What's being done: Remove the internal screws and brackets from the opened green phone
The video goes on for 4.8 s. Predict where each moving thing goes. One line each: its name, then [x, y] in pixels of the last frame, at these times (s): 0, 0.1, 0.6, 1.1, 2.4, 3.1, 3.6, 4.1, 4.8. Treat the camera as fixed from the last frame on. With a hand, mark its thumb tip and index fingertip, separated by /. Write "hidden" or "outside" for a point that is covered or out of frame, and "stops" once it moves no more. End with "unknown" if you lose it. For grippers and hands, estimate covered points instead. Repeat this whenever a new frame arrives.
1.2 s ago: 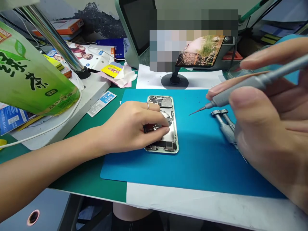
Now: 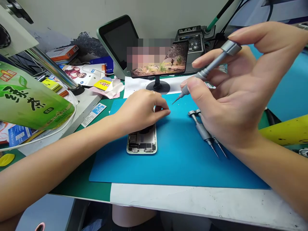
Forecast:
grey precision screwdriver with fine tip: [206, 72] [210, 68] [212, 68] [193, 77] [182, 83] [187, 80] [184, 82] [184, 82] [187, 79]
small black phone speaker module: [149, 147] [149, 147] [149, 147] [149, 147] [149, 147] [149, 147] [149, 147] [149, 146] [150, 134]
left hand: [168, 110]/[167, 114] [168, 109]/[166, 111] [163, 104]/[161, 105] [146, 136]/[143, 133] [165, 104]/[166, 107] [164, 102]/[166, 105] [144, 141]/[143, 140] [149, 150]/[146, 149] [146, 134]/[144, 137]
right hand: [190, 82]/[220, 59] [194, 78]/[223, 57] [196, 76]/[224, 61] [181, 85]/[198, 61] [175, 91]/[191, 71] [177, 89]/[196, 68] [172, 92]/[182, 63] [174, 95]/[185, 57] [174, 91]/[183, 58]

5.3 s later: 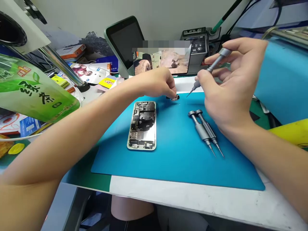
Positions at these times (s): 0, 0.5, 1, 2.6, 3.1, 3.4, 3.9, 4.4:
grey precision screwdriver with fine tip: [209, 71] [207, 71] [205, 72] [200, 74] [199, 74] [197, 75] [186, 78] [165, 98]
small black phone speaker module: [175, 98] [178, 105] [179, 110] stops
left hand: [176, 98]/[172, 99] [178, 103]/[175, 104] [179, 109]/[178, 109] unknown
right hand: [201, 74]/[220, 51] [197, 76]/[217, 52] [196, 77]/[214, 53] [191, 78]/[208, 54] [189, 78]/[206, 53] [189, 79]/[203, 52] [179, 86]/[191, 47] [163, 105]/[166, 82]

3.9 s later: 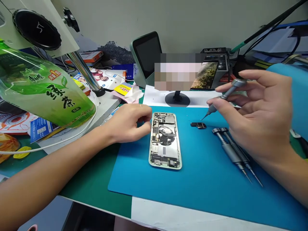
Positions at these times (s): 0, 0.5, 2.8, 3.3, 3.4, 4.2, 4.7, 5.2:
grey precision screwdriver with fine tip: [222, 99] [200, 117] [176, 144] [206, 146] [212, 146] [249, 148] [245, 151] [240, 155]
left hand: [148, 124]/[144, 126] [149, 137]/[139, 138] [149, 143]/[136, 144] [148, 143]/[137, 144] [148, 144]/[137, 145] [150, 144]/[136, 146] stops
right hand: [210, 105]/[236, 71] [195, 124]/[204, 102] [166, 153]/[165, 132] unknown

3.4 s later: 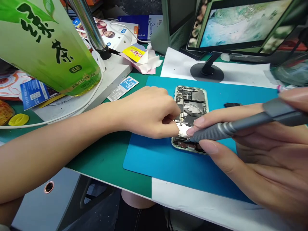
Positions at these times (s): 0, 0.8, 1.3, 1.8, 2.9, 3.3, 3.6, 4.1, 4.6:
grey precision screwdriver with fine tip: [270, 135] [305, 141] outside outside outside [306, 129] [289, 130] [273, 124] [272, 122]
silver-grey precision screwdriver: [282, 143] [282, 143] [282, 143] [282, 143] outside outside stops
dark grey precision screwdriver: [298, 145] [298, 145] [288, 145] hidden outside outside outside outside [291, 125]

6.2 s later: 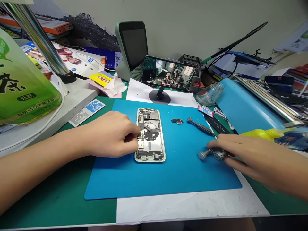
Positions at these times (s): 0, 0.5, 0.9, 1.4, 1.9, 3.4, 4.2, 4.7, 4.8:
grey precision screwdriver with fine tip: [201, 128] [194, 122] [200, 114] hidden hidden hidden hidden hidden hidden
silver-grey precision screwdriver: [206, 154] [198, 129] [202, 120] [205, 128] [205, 128] hidden hidden hidden hidden
dark grey precision screwdriver: [221, 155] [207, 132] [208, 121] [219, 116] [214, 121] [151, 129] [149, 133] [149, 131] [141, 133]
right hand: [214, 146]/[203, 142] [200, 134]/[202, 126] [202, 126]/[206, 120] [208, 123]/[216, 117] [199, 123]/[212, 121] [148, 129]/[138, 120] [148, 136]/[138, 124] [149, 136]/[139, 127] [143, 139]/[138, 126]

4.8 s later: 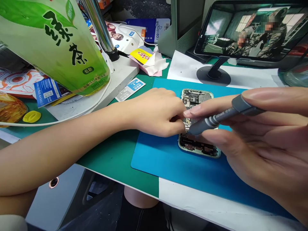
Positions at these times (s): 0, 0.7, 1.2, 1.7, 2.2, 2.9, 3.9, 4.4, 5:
dark grey precision screwdriver: [219, 119] [213, 120] [217, 121] [220, 117] [223, 112] [280, 90] [285, 99] [283, 92] [240, 117]
left hand: [180, 124]/[166, 123] [179, 123]/[167, 125] [181, 122]/[166, 122] [181, 122]/[170, 125] [181, 124]/[167, 124] [197, 127]/[193, 123] [171, 88]/[168, 90] [173, 76]/[168, 84] [182, 122]/[172, 126]

